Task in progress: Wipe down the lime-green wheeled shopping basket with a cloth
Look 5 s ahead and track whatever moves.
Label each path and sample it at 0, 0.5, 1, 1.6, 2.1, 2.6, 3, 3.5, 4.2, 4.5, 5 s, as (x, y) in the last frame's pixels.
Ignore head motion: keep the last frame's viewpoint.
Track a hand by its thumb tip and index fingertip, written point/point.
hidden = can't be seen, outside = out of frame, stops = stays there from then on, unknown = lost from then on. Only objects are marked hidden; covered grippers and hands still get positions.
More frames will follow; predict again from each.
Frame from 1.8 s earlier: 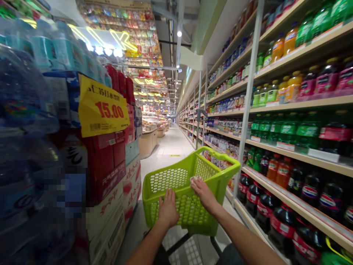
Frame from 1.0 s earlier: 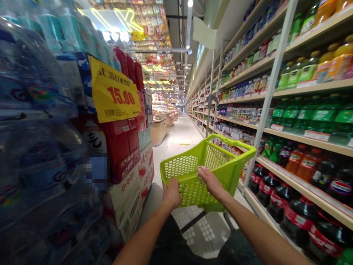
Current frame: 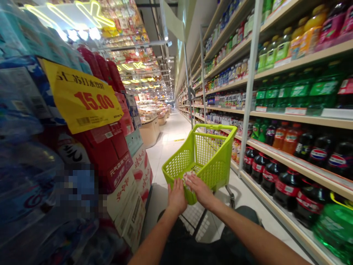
lime-green wheeled shopping basket: (201, 162) (202, 161) (203, 158) (198, 158) (195, 158) (195, 158) (195, 156) (193, 160) (192, 163) (193, 162) (193, 159)
small white cloth: (188, 178) (202, 180) (207, 176) (200, 177) (204, 174) (207, 174) (202, 173) (198, 186) (212, 171) (193, 180) (192, 174)
left hand: (184, 199)/(182, 181) (186, 193)/(187, 178) (189, 195)/(190, 176) (191, 192)/(192, 176) (183, 192)/(187, 175) (183, 189)/(187, 174) (190, 194)/(192, 177) (193, 195)/(193, 178) (188, 194)/(185, 177) (187, 194)/(185, 177) (179, 194)/(177, 179)
right hand: (194, 185)/(185, 180) (205, 187)/(197, 181) (213, 185)/(203, 176) (206, 182)/(198, 174) (204, 178)/(197, 169) (213, 183)/(204, 175) (210, 182)/(201, 174) (208, 192)/(197, 186) (216, 178)/(206, 168) (201, 184)/(190, 178) (196, 180)/(187, 174)

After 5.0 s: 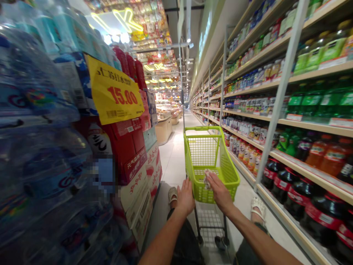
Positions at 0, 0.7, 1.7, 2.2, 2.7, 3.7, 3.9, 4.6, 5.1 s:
small white cloth: (207, 180) (217, 203) (242, 187) (231, 183) (211, 186) (222, 202) (217, 175) (234, 183) (235, 180)
left hand: (191, 198)/(190, 181) (204, 209)/(207, 190) (217, 209)/(222, 192) (207, 206)/(213, 189) (194, 208)/(197, 189) (203, 195)/(207, 179) (202, 195)/(206, 180) (200, 193)/(206, 183) (198, 198)/(202, 183)
right hand: (212, 187)/(203, 178) (221, 208)/(213, 201) (250, 201)/(244, 187) (239, 199)/(234, 186) (216, 199)/(207, 190) (226, 203)/(217, 195) (220, 188)/(213, 178) (239, 187)/(229, 177) (238, 186)/(229, 175)

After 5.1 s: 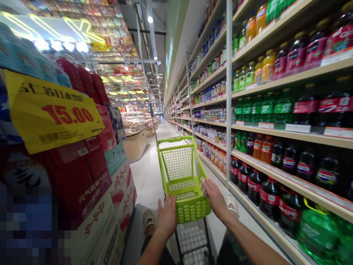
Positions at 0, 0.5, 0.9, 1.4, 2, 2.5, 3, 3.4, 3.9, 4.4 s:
small white cloth: (204, 186) (207, 186) (202, 190) (189, 193) (187, 195) (193, 190) (200, 185) (193, 191) (204, 190) (214, 188)
left hand: (172, 216)/(175, 197) (174, 215)/(177, 198) (173, 213)/(177, 197) (176, 211)/(177, 197) (178, 210)/(178, 196) (178, 213)/(179, 197) (177, 214)/(178, 196) (177, 210)/(179, 197) (192, 207)/(192, 201) (187, 198)/(190, 180)
right hand: (207, 191)/(198, 183) (210, 192)/(202, 183) (206, 194)/(197, 187) (196, 201)/(185, 194) (196, 205)/(186, 201) (202, 200)/(192, 195) (206, 197)/(196, 190) (198, 204)/(188, 195) (211, 197)/(202, 190) (222, 194)/(211, 184)

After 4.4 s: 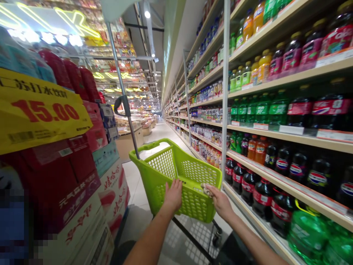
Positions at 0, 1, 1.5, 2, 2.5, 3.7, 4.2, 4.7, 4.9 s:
lime-green wheeled shopping basket: (176, 180) (175, 187) (175, 189) (172, 191) (178, 187) (184, 191) stops
small white cloth: (207, 190) (206, 181) (188, 181) (171, 183) (160, 175) hidden hidden (159, 172) (173, 180)
left hand: (178, 201)/(182, 182) (164, 199)/(168, 179) (166, 197)/(168, 180) (155, 194)/(158, 177) (163, 181)/(165, 181) (160, 178)/(163, 173) (159, 176)/(161, 173) (163, 178)/(166, 176) (176, 185)/(179, 184)
right hand: (214, 197)/(203, 186) (211, 191)/(202, 180) (196, 190)/(187, 180) (177, 187)/(169, 176) (196, 191)/(192, 180) (205, 199)/(198, 187) (209, 199)/(202, 188) stops

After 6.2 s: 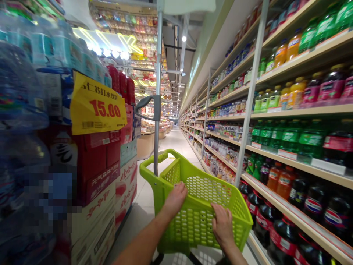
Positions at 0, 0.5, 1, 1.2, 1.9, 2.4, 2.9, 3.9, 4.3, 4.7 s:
lime-green wheeled shopping basket: (194, 203) (194, 202) (191, 201) (189, 200) (188, 199) (189, 199) (194, 202) (191, 199) stops
small white cloth: (180, 185) (180, 189) (180, 193) (198, 202) (236, 215) (232, 211) (227, 206) (211, 201) (206, 198) (198, 195)
left hand: (183, 193)/(187, 188) (190, 196)/(195, 190) (176, 197)/(176, 185) (178, 194)/(177, 185) (176, 189)/(178, 189) (178, 190)/(181, 188) (183, 194)/(188, 188) (199, 201)/(201, 187) (208, 203)/(210, 199) (194, 208)/(204, 193)
right hand: (217, 219)/(211, 205) (213, 214)/(208, 201) (182, 198)/(177, 187) (203, 206)/(196, 197) (238, 221)/(230, 209) (234, 218)/(226, 205) (229, 214)/(222, 200) (221, 203)/(217, 194) (209, 197)/(207, 188) (199, 198)/(198, 184)

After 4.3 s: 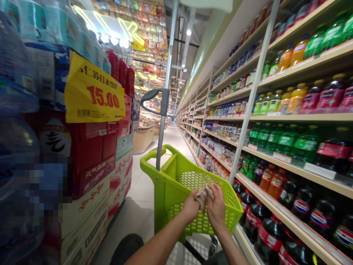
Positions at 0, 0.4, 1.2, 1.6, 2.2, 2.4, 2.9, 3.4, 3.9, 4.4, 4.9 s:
lime-green wheeled shopping basket: (189, 196) (189, 196) (188, 196) (188, 196) (189, 198) (189, 198) (183, 198) (182, 200) (184, 199) (185, 199) (187, 199)
small white cloth: (204, 196) (195, 192) (216, 195) (202, 193) (190, 185) (175, 180) (156, 132) (154, 149) (154, 162) (154, 167) (153, 189)
left hand: (205, 200)/(208, 196) (192, 205)/(201, 191) (172, 193)/(178, 181) (173, 194)/(178, 181) (156, 183)/(160, 169) (154, 182)/(158, 168) (143, 181)/(151, 166) (143, 183)/(151, 166) stops
right hand: (207, 195)/(205, 186) (196, 196)/(196, 182) (222, 204)/(215, 193) (210, 204)/(202, 191) (192, 192)/(188, 180) (180, 187)/(175, 175) (161, 144)/(151, 139) (162, 158)/(151, 153) (163, 166)/(151, 162) (163, 171)/(151, 168) (161, 198)/(150, 194)

